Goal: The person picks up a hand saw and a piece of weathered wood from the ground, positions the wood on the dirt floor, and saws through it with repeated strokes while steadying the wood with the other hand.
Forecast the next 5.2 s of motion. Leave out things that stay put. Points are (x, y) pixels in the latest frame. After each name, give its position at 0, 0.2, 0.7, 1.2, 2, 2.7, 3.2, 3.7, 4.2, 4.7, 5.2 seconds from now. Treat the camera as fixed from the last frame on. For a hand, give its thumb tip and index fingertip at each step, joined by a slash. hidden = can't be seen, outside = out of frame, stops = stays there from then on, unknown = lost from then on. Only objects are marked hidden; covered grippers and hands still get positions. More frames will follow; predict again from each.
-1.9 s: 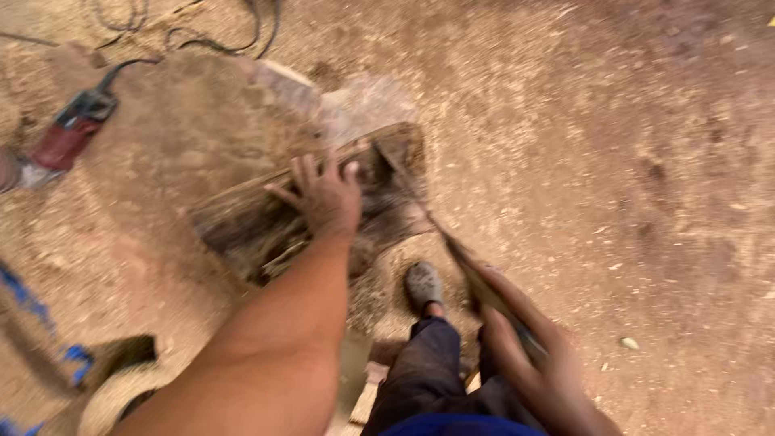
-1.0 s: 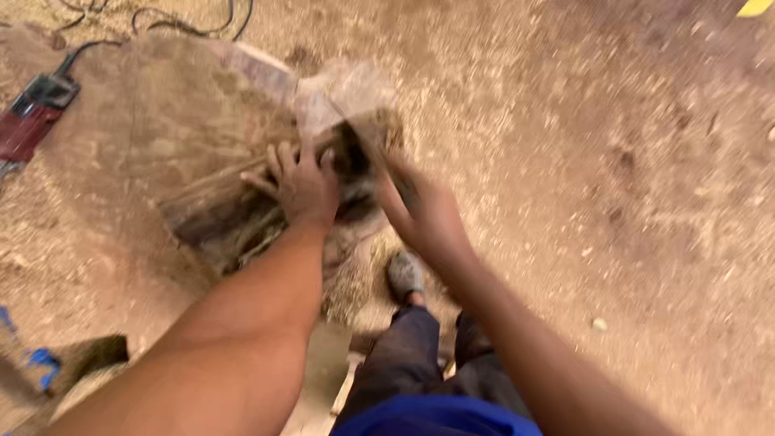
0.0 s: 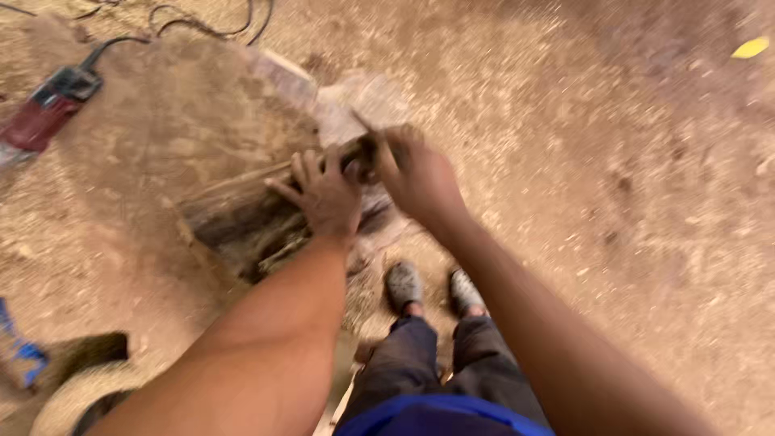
hand saw: (378, 138) (452, 216) (448, 219) (443, 209) (370, 128) (448, 216) (371, 131) stops
right hand: (378, 145)/(383, 136) (465, 251)/(466, 225) (466, 257)/(468, 229) (460, 245)/(463, 220) (374, 138)/(376, 129) (456, 243)/(459, 215) (377, 152)/(383, 135) (385, 164)/(387, 148) (374, 147)/(379, 126) (376, 143)/(377, 129) (376, 145)/(383, 129)

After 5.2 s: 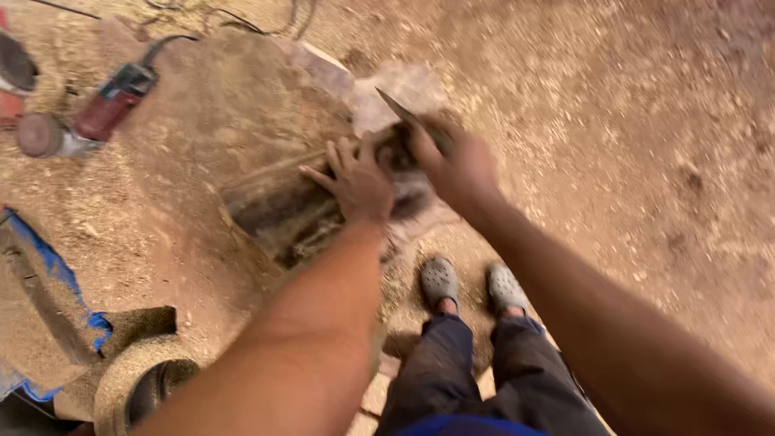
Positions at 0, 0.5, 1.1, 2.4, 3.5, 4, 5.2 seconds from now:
hand saw: (407, 116) (405, 112) (414, 117) (444, 158) (393, 100) (392, 90) (411, 109)
right hand: (408, 128)/(416, 112) (402, 123)/(404, 120) (415, 128)/(422, 115) (462, 183)/(470, 160) (395, 101)/(398, 100) (380, 85)/(392, 68) (418, 120)/(425, 105)

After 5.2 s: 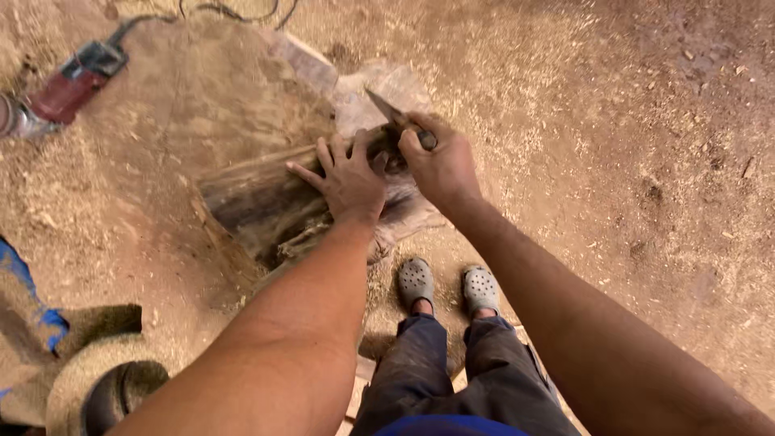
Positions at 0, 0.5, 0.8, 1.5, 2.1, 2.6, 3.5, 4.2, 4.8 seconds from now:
hand saw: (397, 116) (394, 117) (397, 118) (476, 252) (475, 225) (455, 189) (441, 165) (432, 152) (433, 162)
left hand: (382, 154)/(360, 130) (397, 181)/(352, 130) (396, 179)/(354, 130) (396, 184)/(352, 138) (397, 186)/(356, 138) (405, 186)/(360, 138) (366, 157)/(332, 126) (360, 161)/(332, 137) (370, 164)/(340, 138)
right hand: (404, 128)/(411, 112) (391, 115)/(404, 97) (393, 116)/(404, 99) (507, 313)/(506, 273) (499, 274)/(494, 236) (472, 228)/(475, 196) (454, 192)/(451, 163) (446, 179)/(447, 156) (446, 192)/(448, 165)

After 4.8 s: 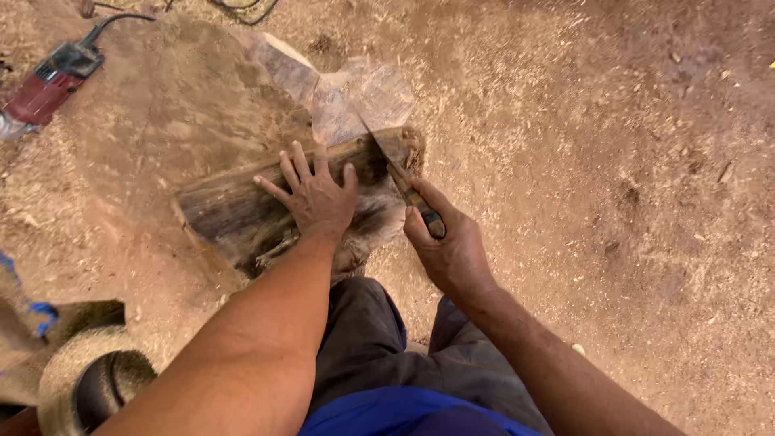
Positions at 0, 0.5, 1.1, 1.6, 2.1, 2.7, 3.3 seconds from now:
hand saw: (402, 179) (426, 201) (409, 184) (416, 189) (424, 191) (416, 199) (411, 212)
left hand: (348, 170)/(319, 143) (361, 167)/(338, 144) (365, 167)/(339, 146) (365, 170)/(339, 147) (369, 171)/(342, 146) (356, 163)/(328, 145) (349, 165)/(323, 149)
right hand: (412, 211)/(418, 181) (452, 244)/(460, 220) (427, 217)/(432, 191) (438, 229)/(441, 204) (449, 227)/(451, 205) (440, 239)/(441, 205) (426, 263)/(431, 228)

